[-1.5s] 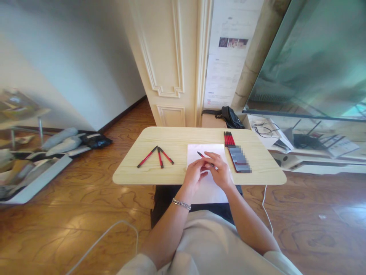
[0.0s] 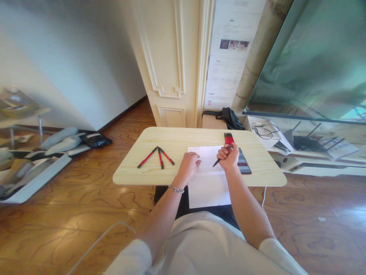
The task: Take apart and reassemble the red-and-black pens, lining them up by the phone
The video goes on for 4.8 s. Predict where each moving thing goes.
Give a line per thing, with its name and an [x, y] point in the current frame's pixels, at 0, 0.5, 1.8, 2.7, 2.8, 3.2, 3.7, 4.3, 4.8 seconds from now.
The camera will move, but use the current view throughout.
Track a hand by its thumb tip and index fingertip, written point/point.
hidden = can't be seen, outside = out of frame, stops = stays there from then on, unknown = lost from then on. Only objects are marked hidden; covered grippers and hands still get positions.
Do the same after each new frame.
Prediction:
red-and-black pen: [224, 155] [223, 149] [216, 151] [223, 151] [221, 153] [223, 157] [219, 154] [207, 160] [222, 146]
left hand: [200, 161]/[201, 158] [201, 165]/[200, 160] [202, 166]/[201, 159] [200, 164]/[201, 159] [200, 164]/[201, 160] [200, 164]/[202, 160] [214, 170]/[215, 166] [207, 157]/[208, 159] [211, 159]/[211, 157]
right hand: [234, 142]/[227, 147] [233, 139]/[222, 146] [209, 151]/[208, 153] [221, 145]/[220, 144] [226, 143]/[221, 144] [232, 143]/[226, 152] [231, 143]/[229, 144] [212, 165]/[212, 163] [225, 149]/[224, 148]

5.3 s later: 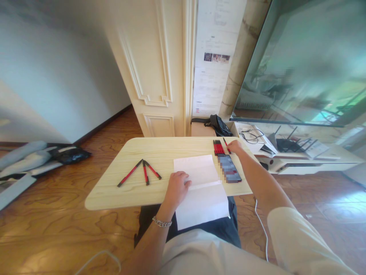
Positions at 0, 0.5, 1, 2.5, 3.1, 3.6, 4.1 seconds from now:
red-and-black pen (barrel): [145, 173] [145, 173] [145, 173] [143, 171] [193, 178] [193, 179] [190, 180]
left hand: [191, 181]/[191, 177] [190, 177]/[191, 174] [190, 176]/[191, 174] [155, 170]/[153, 171] [193, 180]/[190, 184] [192, 179]/[190, 184] [185, 181]/[186, 182]

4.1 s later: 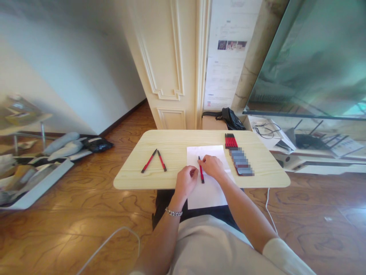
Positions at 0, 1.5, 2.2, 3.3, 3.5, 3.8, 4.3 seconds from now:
red-and-black pen (barrel): [201, 170] [205, 177] stops
left hand: [197, 171]/[198, 171] [207, 167]/[207, 175] [208, 167]/[209, 169] stops
right hand: [200, 161]/[204, 163] [207, 155]/[202, 159] [207, 155]/[204, 158] [208, 156]/[204, 158] [207, 158]/[205, 159] stops

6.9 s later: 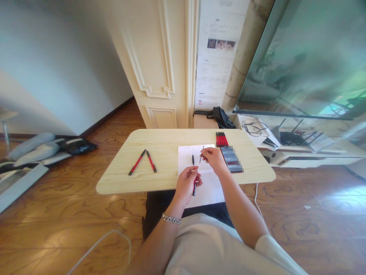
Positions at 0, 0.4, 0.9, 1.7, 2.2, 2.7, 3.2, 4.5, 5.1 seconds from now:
red-and-black pen (barrel): [195, 183] [195, 183] [195, 181] [197, 175] [198, 180] [200, 179] [203, 171] [209, 158] [208, 157]
left hand: [198, 170]/[198, 168] [198, 169]/[198, 168] [197, 167]/[195, 166] [199, 164]/[195, 161] [199, 166]/[198, 163] [197, 164]/[198, 164] [198, 164]/[197, 162] [188, 168]/[188, 167] [186, 168]/[187, 168]
right hand: [202, 151]/[200, 155] [202, 156]/[205, 160] [197, 165]/[195, 169] [199, 164]/[197, 170] [205, 155]/[205, 157] [208, 153]/[207, 156] [204, 169]/[203, 167] [215, 160]/[213, 160] [208, 155]/[210, 158]

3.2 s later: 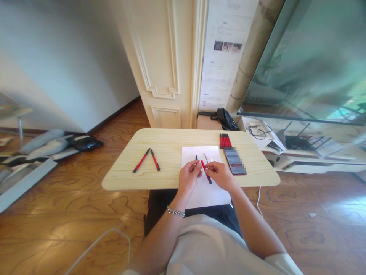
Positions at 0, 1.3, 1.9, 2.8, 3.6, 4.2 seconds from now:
red-and-black pen (barrel): [206, 172] [212, 159] [211, 158] [195, 166] [196, 168] [197, 170]
left hand: [201, 164]/[201, 162] [191, 168]/[191, 167] [189, 168]/[190, 167] [196, 160]/[198, 161] [202, 167]/[204, 167] [203, 169]/[205, 172]
right hand: [207, 170]/[206, 167] [218, 161]/[216, 161] [211, 156]/[213, 159] [205, 158]/[203, 160] [205, 156]/[202, 153] [202, 162]/[201, 160]

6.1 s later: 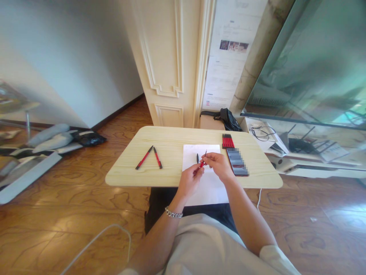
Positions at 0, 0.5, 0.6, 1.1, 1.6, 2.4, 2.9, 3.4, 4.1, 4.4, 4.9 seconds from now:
thin pen refill: [205, 157] [200, 157] [197, 156] [195, 156] [194, 157] [203, 159] [203, 159] [202, 160] [205, 162] [204, 163] [198, 160]
left hand: [204, 169]/[206, 168] [201, 168]/[202, 166] [199, 167]/[200, 164] [198, 166]/[198, 164] [198, 167]/[199, 165] [203, 171]/[205, 169] [203, 171]/[205, 169] [204, 171]/[205, 169] [204, 173]/[205, 170] [204, 173]/[205, 170] [200, 170]/[202, 168]
right hand: [204, 159]/[202, 159] [203, 161]/[201, 160] [203, 158]/[202, 158] [200, 157]/[200, 157] [199, 158]/[200, 156] [207, 149]/[206, 148] [208, 149]/[206, 148] [207, 152]/[205, 151] [210, 155]/[208, 156] [207, 160]/[206, 162] [196, 157]/[199, 158]

